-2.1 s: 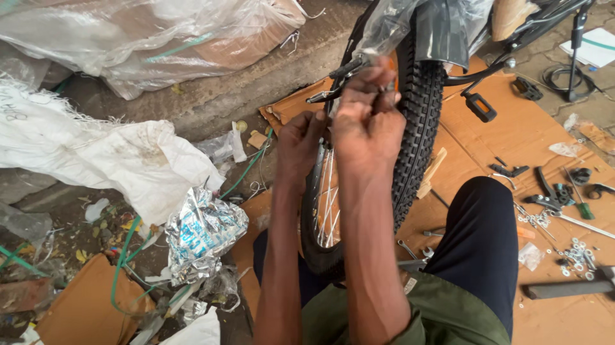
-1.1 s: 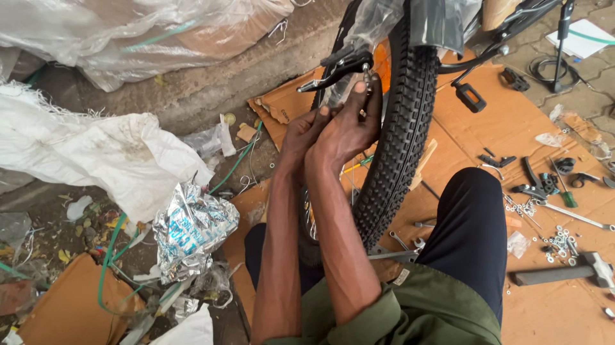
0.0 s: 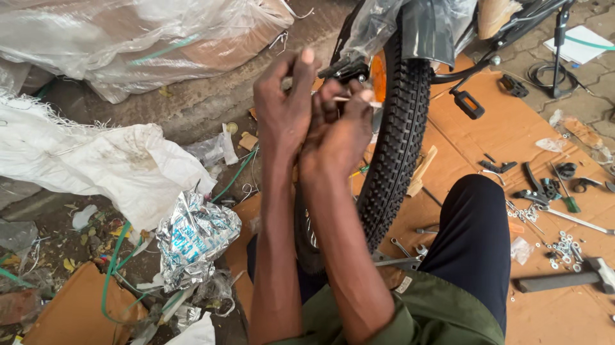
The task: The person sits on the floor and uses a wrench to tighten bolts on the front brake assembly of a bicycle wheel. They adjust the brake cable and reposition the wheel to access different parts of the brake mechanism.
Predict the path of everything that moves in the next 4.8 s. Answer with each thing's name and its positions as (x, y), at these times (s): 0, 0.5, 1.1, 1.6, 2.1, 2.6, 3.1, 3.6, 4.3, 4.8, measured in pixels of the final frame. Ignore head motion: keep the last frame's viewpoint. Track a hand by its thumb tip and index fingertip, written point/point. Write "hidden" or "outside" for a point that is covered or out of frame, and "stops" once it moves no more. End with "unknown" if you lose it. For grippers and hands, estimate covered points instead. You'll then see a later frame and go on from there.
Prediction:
small silver Allen key: (354, 101) (364, 91) (360, 96) (364, 93) (361, 92) (363, 94) (364, 96) (365, 91) (357, 93) hidden
black V-brake arm: (346, 73) (336, 83) (335, 87) (337, 86) (334, 86) (336, 87) stops
left hand: (308, 55)/(314, 64) (331, 112)/(336, 127) (334, 118)/(341, 130) (331, 117)/(346, 129) (359, 110)/(364, 119) (387, 52)/(382, 54) (324, 122)/(332, 119) (336, 123)/(343, 129) (336, 127)/(343, 132) (330, 114)/(337, 126)
right hand: (369, 97)/(352, 86) (354, 97)/(356, 88) (354, 98)/(351, 89) (352, 97)/(368, 87) (357, 100)/(356, 96) (365, 90)/(383, 94) (356, 112)/(362, 102) (359, 103)/(369, 93) (348, 95)/(365, 86) (368, 97)/(359, 93)

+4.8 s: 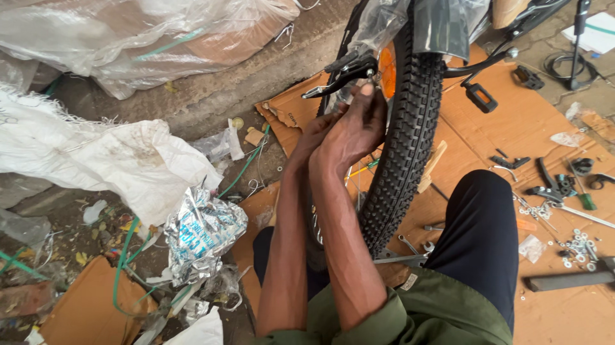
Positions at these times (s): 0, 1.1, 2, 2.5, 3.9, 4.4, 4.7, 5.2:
bicycle front wheel with knobby tire: (377, 142) (377, 142) (377, 142) (377, 142) (351, 144) (350, 135) (356, 141) (338, 140)
small silver Allen key: hidden hidden hidden hidden (314, 104) (317, 92) (320, 86) (362, 25)
black V-brake arm: (341, 81) (346, 85) (338, 81) (336, 84) (303, 64) (309, 45) (316, 51) (306, 72)
left hand: (332, 108)/(340, 120) (334, 120)/(345, 132) (361, 111)/(367, 121) (341, 110)/(349, 120) (246, 94)/(284, 84) (246, 48)/(281, 77) (267, 17)/(294, 48) (273, 103)/(274, 101)
right hand: (371, 89)/(362, 86) (374, 92)/(362, 89) (358, 86)/(366, 80) (367, 86)/(351, 89) (345, 83)/(348, 93) (346, 87)/(347, 95) (352, 92)/(350, 94) (347, 56)/(335, 49)

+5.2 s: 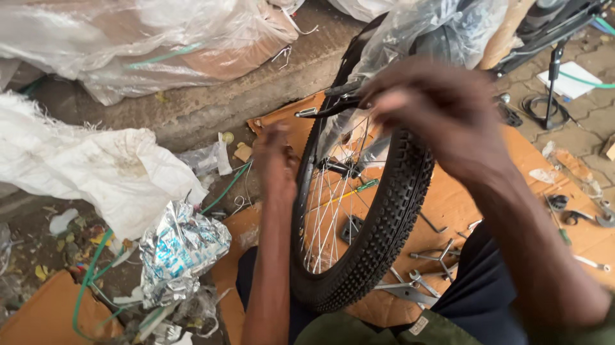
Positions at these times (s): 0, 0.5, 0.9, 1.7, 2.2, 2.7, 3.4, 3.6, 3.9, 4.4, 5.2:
bicycle front wheel with knobby tire: (360, 172) (365, 172) (373, 181) (363, 172) (368, 168) (363, 173) (354, 173) (354, 173) (351, 172) stops
Y-shaped socket wrench: (442, 259) (442, 259) (442, 259) (442, 259) (442, 259) (448, 198) (463, 39) (407, 54) (386, 52) (322, 39) (329, 50)
small silver Allen key: (384, 68) outside (429, 119) (408, 206) hidden hidden (363, 129) hidden hidden hidden hidden
black V-brake arm: (336, 107) (370, 75) hidden hidden hidden (376, 74) (376, 74) (368, 66) (366, 58) (359, 76) (363, 70)
left hand: (281, 122)/(282, 120) (363, 60)/(366, 46) (376, 70)/(364, 64) (446, 273)/(454, 246) (399, 205)/(358, 176) (396, 244)/(352, 207) (350, 156)/(354, 139) (366, 107)/(352, 83) (371, 89)/(357, 74) (380, 83)/(355, 84) (379, 82)/(359, 81)
right hand: (377, 99)/(366, 91) (431, 17)/(425, 26) (507, 28)/(493, 31) (401, 213)/(393, 231) (446, 210)/(449, 202) (406, 246)/(406, 240) (519, 27)/(518, 24) (449, 22)/(446, 18) (424, 19)/(415, 20) (337, 5)/outside (310, 35)/(320, 33)

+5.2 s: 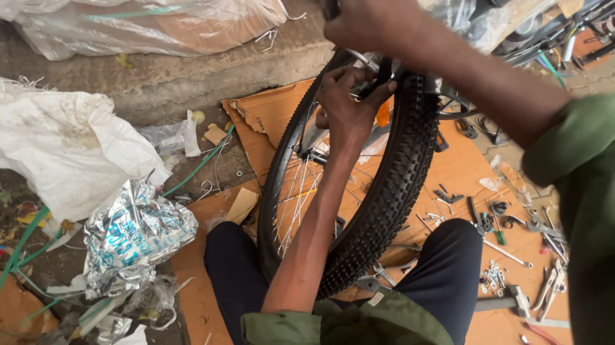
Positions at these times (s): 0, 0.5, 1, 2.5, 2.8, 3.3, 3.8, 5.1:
bicycle front wheel with knobby tire: (348, 172) (347, 174) (350, 180) (345, 183) (346, 180) (347, 172) (355, 185) (350, 170)
Y-shaped socket wrench: (352, 50) (338, 51) hidden (320, 14) (320, 18) (312, 85) (307, 97) (325, 60)
left hand: (391, 91)/(369, 87) (379, 82)/(369, 85) (372, 84)/(362, 91) (319, 68)/(302, 88) (306, 61)/(286, 81) (360, 124)/(351, 121) (308, 110)/(283, 84) (318, 28)/(322, 51)
right hand: (332, 30)/(342, 31) (334, 48)/(336, 41) (322, 49)/(320, 17) (324, 95)/(341, 73) (318, 100)/(329, 75) (321, 69)/(320, 18) (321, 63)/(328, 12) (324, 54)/(330, 38)

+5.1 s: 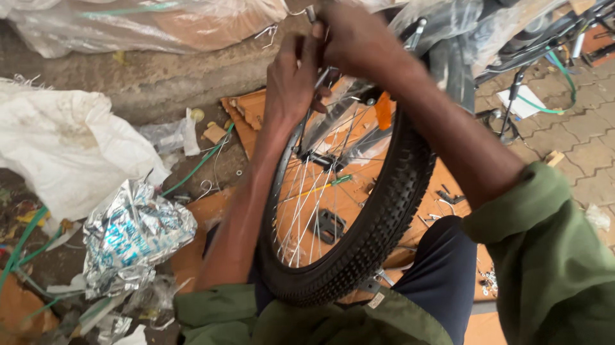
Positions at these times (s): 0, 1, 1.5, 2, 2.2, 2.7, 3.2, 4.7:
bicycle front wheel with knobby tire: (348, 172) (351, 178) (353, 172) (348, 171) (331, 170) (320, 177) (320, 173) (328, 170)
Y-shaped socket wrench: (321, 62) (329, 69) (272, 12) outside outside (361, 29) (356, 47) (389, 51)
black V-brake arm: (378, 84) (378, 84) (378, 84) (378, 84) (378, 84) (358, 91) (356, 95) (362, 95)
left hand: (313, 30)/(318, 53) (326, 84)/(330, 85) (357, 70)/(367, 77) (343, 61)/(343, 72) (290, 62)/(296, 76) (356, 116)/(339, 111) (369, 109)/(347, 109) (373, 115)/(364, 103)
right hand: (319, 56)/(325, 40) (322, 66)/(317, 81) (288, 17)/(287, 21) outside outside (351, 47)/(346, 43) (365, 52)/(347, 50) (391, 44)/(385, 38)

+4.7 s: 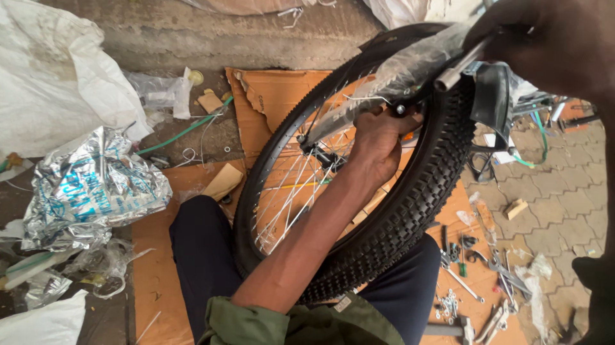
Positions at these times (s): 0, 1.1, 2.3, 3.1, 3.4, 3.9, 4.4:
Y-shaped socket wrench: (471, 56) (460, 56) (445, 45) (425, 55) (418, 59) (410, 67) (408, 68)
left hand: (418, 118)/(409, 103) (421, 112)/(413, 110) (422, 116)/(419, 110) (425, 120)/(421, 114) (425, 119)/(418, 116) (424, 116)/(415, 116) (428, 119)/(407, 113)
right hand: (476, 50)/(472, 42) (455, 76)/(447, 54) (463, 67)/(452, 48) (531, 63)/(508, 41) (431, 71)/(409, 69) (415, 87)/(402, 85) (415, 82)/(411, 79)

